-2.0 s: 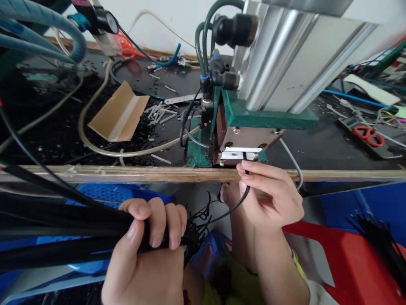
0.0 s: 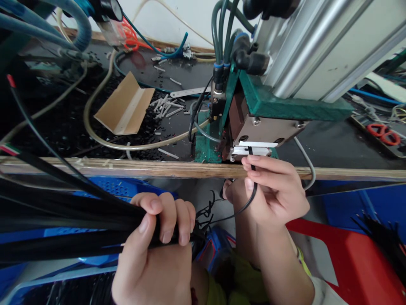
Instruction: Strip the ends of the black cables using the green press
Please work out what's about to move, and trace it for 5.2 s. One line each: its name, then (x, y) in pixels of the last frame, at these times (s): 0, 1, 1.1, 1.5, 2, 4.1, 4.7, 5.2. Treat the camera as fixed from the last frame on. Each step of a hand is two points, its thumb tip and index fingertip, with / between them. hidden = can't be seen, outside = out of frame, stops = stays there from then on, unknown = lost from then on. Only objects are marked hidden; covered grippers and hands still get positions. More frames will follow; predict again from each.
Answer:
bundle of black cables: (105, 225) (108, 222) (105, 222) (105, 234) (106, 251) (118, 234) (123, 253) (151, 255)
single black cable: (252, 197) (251, 195) (251, 195) (242, 248) (185, 259) (201, 265) (194, 300) outside
red-handled scissors: (381, 132) (381, 132) (381, 132) hidden hidden hidden (393, 133) outside
left hand: (152, 206)/(157, 216) (159, 205)/(160, 213) (158, 206)/(160, 213) (162, 213)/(170, 219) (167, 227)/(179, 216) (164, 213)/(175, 189) (163, 236)/(169, 204) (186, 238)/(195, 212)
right hand: (245, 173)/(249, 174) (244, 173)/(249, 171) (244, 173)/(250, 171) (243, 220)/(231, 230) (206, 270)/(181, 288) unknown

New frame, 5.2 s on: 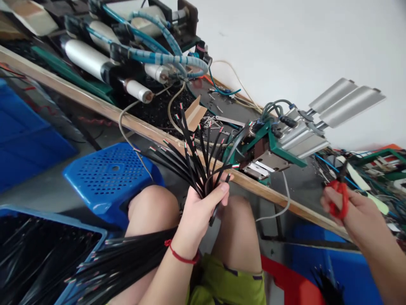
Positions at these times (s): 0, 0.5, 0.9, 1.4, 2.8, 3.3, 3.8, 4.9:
bundle of black cables: (204, 188) (206, 192) (204, 191) (207, 192) (210, 191) (204, 189) (206, 188) (180, 185)
single black cable: (214, 213) (233, 189) (231, 189) (233, 194) (234, 193) (215, 216) (236, 228) (207, 208)
red-handled scissors: (339, 191) (261, 216) (262, 215) (268, 219) (263, 214) (290, 213) (313, 185) (313, 185)
left hand: (231, 181)/(228, 179) (238, 189)/(234, 188) (235, 189)/(233, 189) (235, 194)/(238, 193) (236, 192)/(238, 190) (236, 187)/(231, 188) (239, 187)/(231, 189) (209, 178)/(207, 189)
right hand: (321, 185)/(324, 207) (236, 221)/(261, 224) (237, 222)/(261, 222) (240, 224)/(266, 227) (236, 215)/(270, 222) (261, 212)/(280, 224) (334, 191)/(339, 195) (211, 195)/(206, 201)

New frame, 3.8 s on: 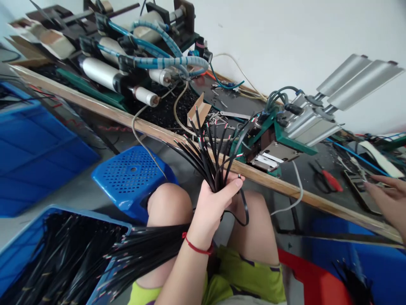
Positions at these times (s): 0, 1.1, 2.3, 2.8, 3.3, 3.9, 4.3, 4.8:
bundle of black cables: (214, 180) (190, 178) (189, 173) (210, 166) (211, 166) (215, 166) (213, 166) (210, 164)
single black cable: (246, 216) (218, 201) (255, 192) (264, 191) (272, 189) (270, 185) (276, 188) (273, 191)
left hand: (246, 178)/(239, 181) (216, 170)/(216, 182) (210, 165)/(218, 183) (216, 159)/(227, 177) (216, 157)/(224, 177) (221, 158)/(226, 178) stops
right hand: (353, 179)/(360, 183) (221, 188)/(217, 194) (254, 184)/(256, 176) unknown

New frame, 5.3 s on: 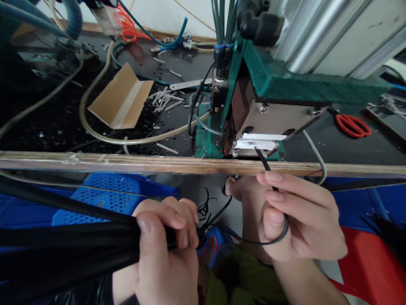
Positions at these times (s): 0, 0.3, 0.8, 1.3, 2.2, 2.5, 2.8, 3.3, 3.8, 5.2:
bundle of black cables: (111, 237) (112, 238) (115, 240) (110, 244) (120, 236) (113, 241) (112, 238) (118, 241) (113, 241) (116, 237)
single black cable: (284, 232) (279, 221) (279, 215) (276, 212) (268, 238) (269, 236) (262, 230) (268, 213) (266, 208) (262, 206)
left hand: (142, 202)/(177, 235) (146, 203)/(181, 234) (147, 200)/(182, 231) (144, 204)/(181, 234) (148, 199)/(184, 230) (148, 201)/(182, 231) (155, 198)/(184, 227) (154, 199)/(183, 230) (152, 201)/(183, 229) (153, 197)/(180, 231)
right hand: (271, 198)/(262, 196) (266, 188)/(260, 183) (268, 182)/(259, 178) (260, 181)/(258, 175) (258, 202)/(250, 210) (262, 201)/(256, 205) (252, 194)/(248, 199) (256, 175)/(259, 179) (254, 172)/(254, 175) (249, 176)/(248, 180)

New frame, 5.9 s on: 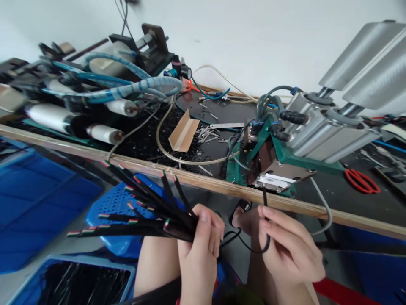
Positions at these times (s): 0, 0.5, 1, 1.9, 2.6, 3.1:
bundle of black cables: (178, 225) (176, 240) (175, 242) (157, 242) (118, 266) (119, 269)
single black cable: (266, 247) (223, 273) (220, 282) (229, 253) (210, 268) hidden
left hand: (204, 206)/(214, 232) (212, 221)/(223, 224) (212, 222)/(218, 224) (194, 217)/(202, 227) (143, 233)/(163, 242) (173, 233)/(168, 261)

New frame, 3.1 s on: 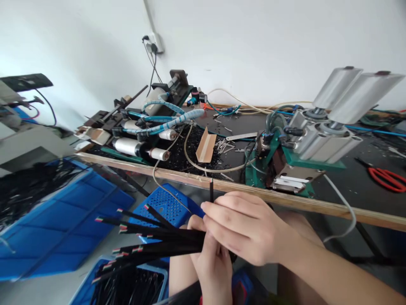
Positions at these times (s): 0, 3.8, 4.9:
bundle of black cables: (181, 241) (212, 206) (208, 210)
single black cable: (212, 193) (290, 214) (278, 238)
left hand: (213, 219)/(210, 241) (209, 194)/(224, 204) (223, 201)/(235, 216)
right hand: (211, 227)/(205, 224) (287, 195)/(290, 195) (291, 270)/(283, 261)

